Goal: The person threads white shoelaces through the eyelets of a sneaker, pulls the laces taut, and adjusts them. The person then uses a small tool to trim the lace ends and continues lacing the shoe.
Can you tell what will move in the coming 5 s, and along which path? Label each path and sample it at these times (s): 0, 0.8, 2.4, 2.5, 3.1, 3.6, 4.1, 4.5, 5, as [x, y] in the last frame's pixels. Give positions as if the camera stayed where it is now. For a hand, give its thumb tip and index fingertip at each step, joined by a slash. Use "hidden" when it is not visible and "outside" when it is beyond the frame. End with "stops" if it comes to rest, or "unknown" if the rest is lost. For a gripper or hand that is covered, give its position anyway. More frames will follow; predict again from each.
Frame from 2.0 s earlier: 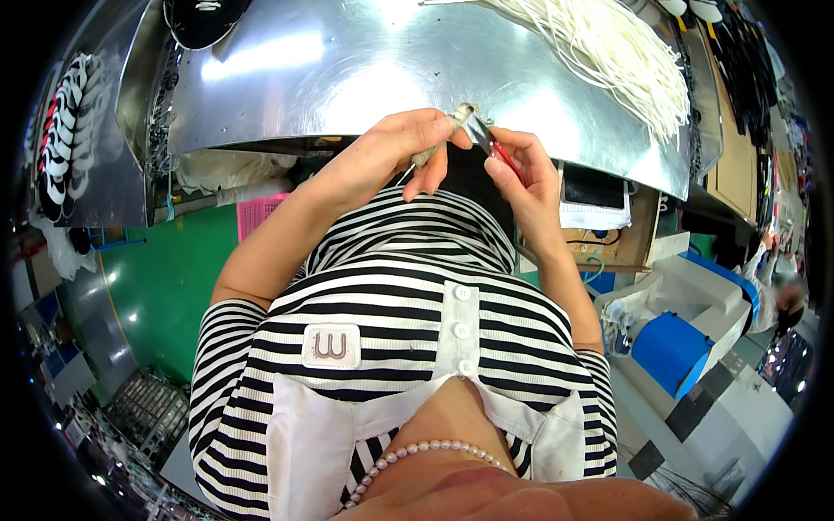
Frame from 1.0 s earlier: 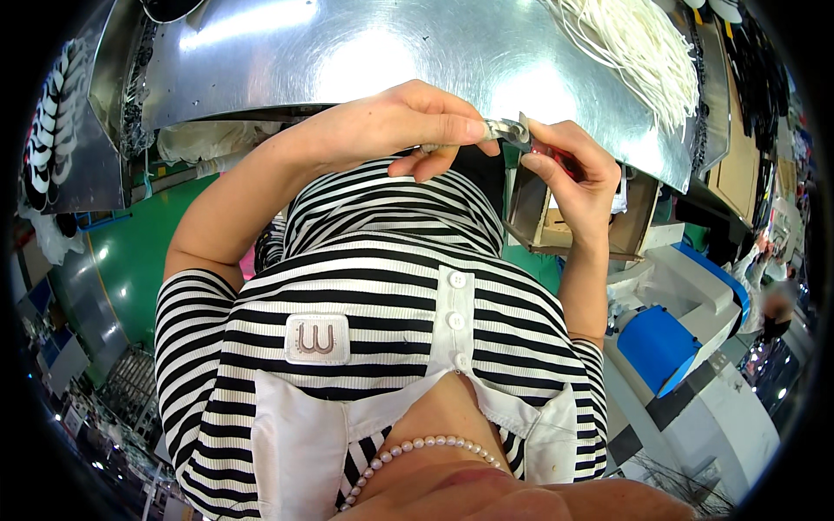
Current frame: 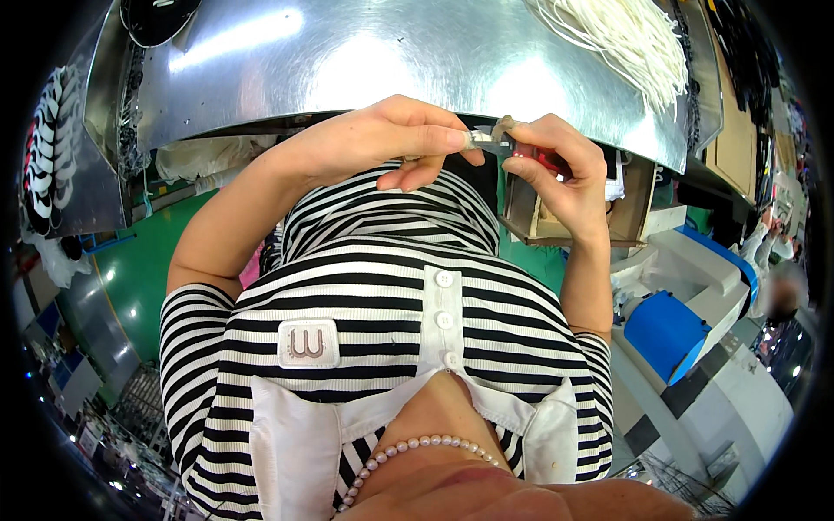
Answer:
awl with tape-wrapped handle: [469, 139] [449, 130] [484, 134] [486, 134] [485, 132] [483, 92] [525, 148] [473, 99] [412, 102]
red-handled thread snips: [528, 152] [524, 134] [526, 147] [530, 148] [567, 184] [556, 210] [572, 205] stops
wooden drawer: [577, 208] [577, 208] [577, 208] [577, 208] [577, 208] [577, 208] [577, 208] [577, 208] [588, 183]
scrap of grey tape: [503, 125] [491, 90] [491, 90] [491, 90] [491, 90] [491, 90] [491, 90] [491, 90] hidden
left hand: [466, 136]/[476, 163] [446, 100]/[478, 143] [482, 134]/[488, 147] [483, 138]/[488, 148] [478, 134]/[484, 141] [503, 112]/[502, 88] [527, 164]/[529, 163] [488, 118]/[489, 107] [397, 111]/[405, 101]
right hand: [504, 165]/[508, 131] [498, 145]/[512, 112] [507, 151]/[531, 127] [511, 151]/[529, 128] [555, 190]/[562, 170] [553, 212]/[557, 207] [539, 152]/[553, 139] [624, 220]/[605, 229] [558, 217]/[552, 229]

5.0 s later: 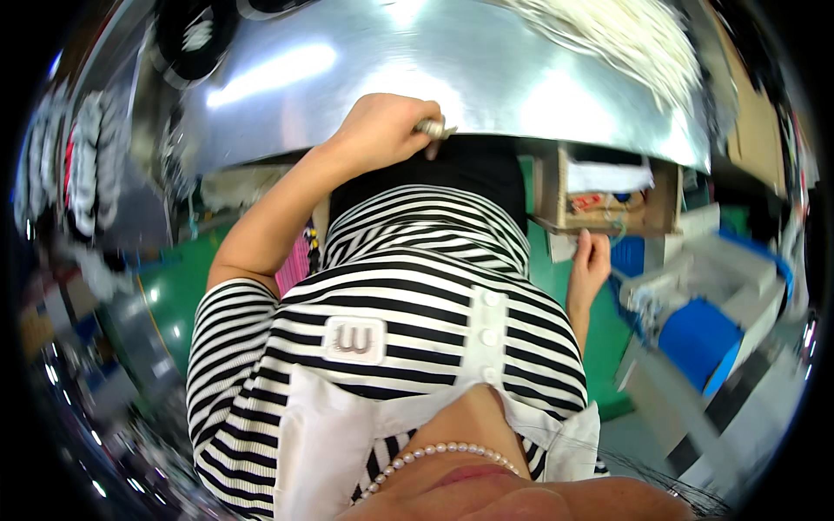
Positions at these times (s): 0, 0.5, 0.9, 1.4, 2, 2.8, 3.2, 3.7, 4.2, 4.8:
awl with tape-wrapped handle: [431, 128] [292, 149] [465, 167] [489, 68] outside [453, 49] [463, 41] [463, 48] [450, 48] [442, 51]
navy and white sneaker upper: hidden hidden hidden outside [337, 38] [366, 48] [357, 64] [374, 41] [373, 51] [364, 64]
white shoelace: hidden hidden hidden hidden hidden [417, 92] [426, 91] [434, 83] [435, 77] [420, 83]
left hand: [418, 137]/[425, 127] [300, 161]/[295, 144] [441, 173]/[448, 156] outside [421, 113]/[430, 77] [343, 43]/[349, 28] [385, 30]/[403, 70] [401, 30]/[426, 46] [406, 44]/[419, 50] [409, 55]/[411, 43]
right hand: [586, 233]/[581, 245] [537, 136]/[519, 136] [485, 96]/[441, 138] [484, 52]/[475, 53] outside [426, 50]/[422, 46] [428, 42]/[438, 28] [427, 42]/[454, 32] [434, 59]/[444, 46] [444, 48]/[449, 31]

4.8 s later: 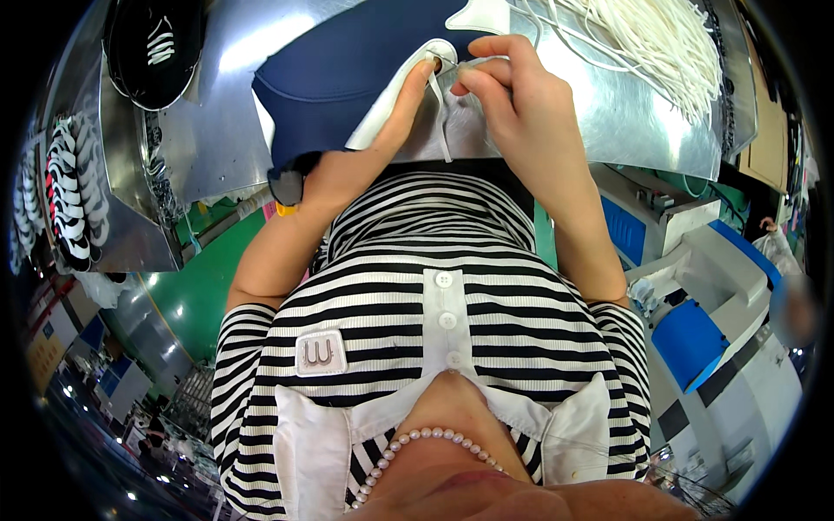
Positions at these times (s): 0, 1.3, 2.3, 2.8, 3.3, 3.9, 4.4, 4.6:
awl with tape-wrapped handle: [467, 73] hidden [462, 40] [463, 43] [461, 65] [441, 82] [505, 50] [532, 38]
navy and white sneaker upper: [371, 89] [367, 49] [365, 73] [363, 69] [384, 64] [371, 90] [360, 76] [370, 62]
white shoelace: [440, 111] [443, 88] [425, 42] [435, 36] [440, 38] [420, 57] [431, 98] [440, 119]
left hand: [426, 76]/[427, 59] [398, 94]/[385, 66] [406, 76]/[398, 48] [435, 60]/[406, 54] [432, 62]/[423, 44] [412, 89]/[406, 59] [397, 105]/[411, 82] [406, 105]/[409, 91]
right hand: [470, 70]/[474, 46] [479, 49]/[478, 51] [432, 53]/[438, 52] [451, 48]/[457, 32] [460, 66]/[468, 60] [438, 81]/[456, 58] [512, 108]/[528, 75] [481, 47]/[509, 21]

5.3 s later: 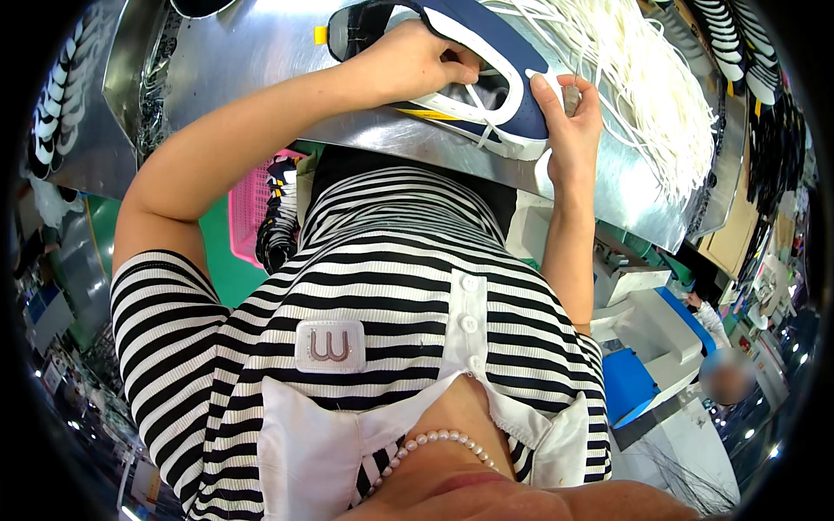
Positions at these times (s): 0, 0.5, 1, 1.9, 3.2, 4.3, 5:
awl with tape-wrapped handle: [571, 99] [584, 105] [585, 103] [532, 84] [542, 70] [512, 136] [498, 135]
navy and white sneaker upper: [450, 78] [466, 79] [477, 72] [462, 77] [470, 76] [474, 79] [472, 93]
white shoelace: [482, 111] [462, 75] [523, 93] [503, 123] [514, 121] [509, 85] [513, 114]
left hand: [468, 73]/[470, 65] outside [417, 57]/[424, 51] [512, 58]/[483, 89] [498, 87]/[494, 66] [477, 105]/[470, 86] [474, 129]/[487, 107]
right hand: [532, 78]/[556, 80] [549, 85]/[570, 86] [558, 91]/[581, 87] [505, 77]/[531, 58] [546, 70]/[544, 55] [514, 140]/[518, 128] [502, 134]/[511, 130]

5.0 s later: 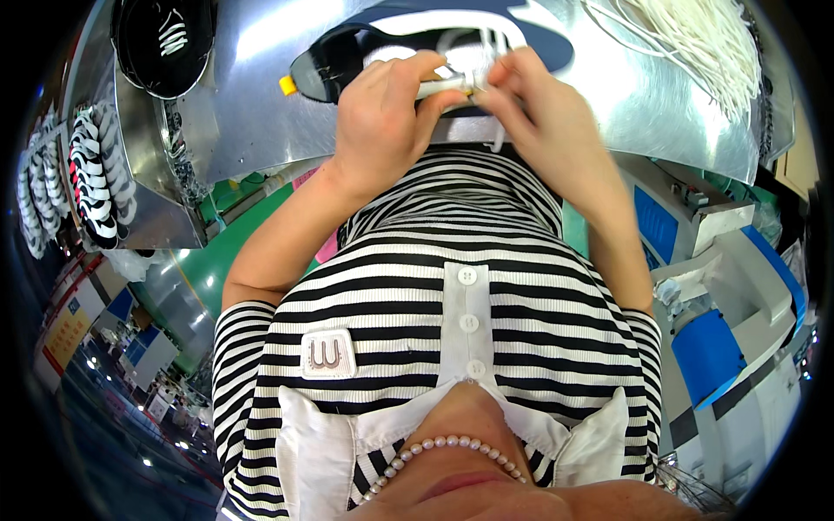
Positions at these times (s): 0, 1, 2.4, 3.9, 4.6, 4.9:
awl with tape-wrapped handle: [485, 91] [485, 29] [566, 52] [527, 26] [535, 49] [531, 47]
navy and white sneaker upper: [430, 59] [411, 75] [443, 45] [435, 39] stops
white shoelace: [489, 63] [477, 85] [492, 38] [481, 26] [487, 31] [483, 25]
left hand: [455, 95]/[447, 68] [445, 67]/[420, 22] [406, 40]/[411, 2] [463, 60]/[450, 32] [459, 56]/[453, 29] [448, 56]/[452, 29]
right hand: [485, 88]/[500, 79] [450, 40]/[446, 32] [527, 47]/[548, 44] [495, 19]/[497, 9] [500, 45]/[504, 36] [495, 39]/[499, 40]

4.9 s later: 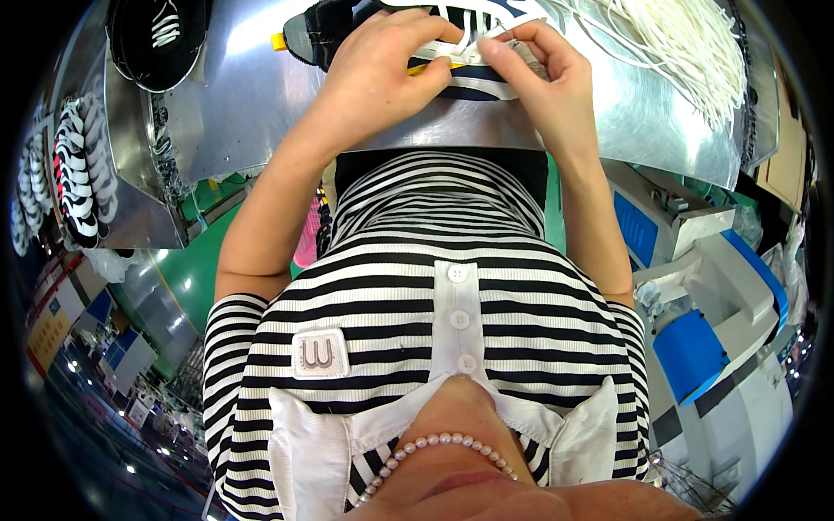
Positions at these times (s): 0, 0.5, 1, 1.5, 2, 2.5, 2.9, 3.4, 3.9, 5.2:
awl with tape-wrapped handle: [525, 57] [518, 59] [494, 82] [509, 115] [463, 55] [476, 33] [486, 15] [505, 63] hidden [446, 211]
navy and white sneaker upper: [430, 47] [427, 47] [431, 42] [423, 55] [408, 54] [426, 52] [410, 68] [410, 67] [412, 74] [430, 51]
white shoelace: [480, 34] [479, 33] [484, 40] [465, 60] [445, 89] [477, 64] [443, 64] [452, 70] [433, 79] [437, 62]
left hand: [444, 62]/[449, 36] [471, 67]/[456, 37] [466, 74]/[446, 51] [438, 88]/[436, 75] [426, 95]/[433, 86] [432, 96]/[438, 76] [427, 44]/[391, 1] [438, 52]/[415, 15] [417, 54]/[423, 17] [422, 15]/outside
right hand: [491, 48]/[494, 48] [485, 50]/[498, 50] [492, 86]/[508, 84] [489, 118]/[506, 103] [460, 70]/[458, 52] outside [445, 27]/[445, 21] [469, 53]/[477, 41] [447, 64]/[451, 44] [427, 161]/[419, 152]

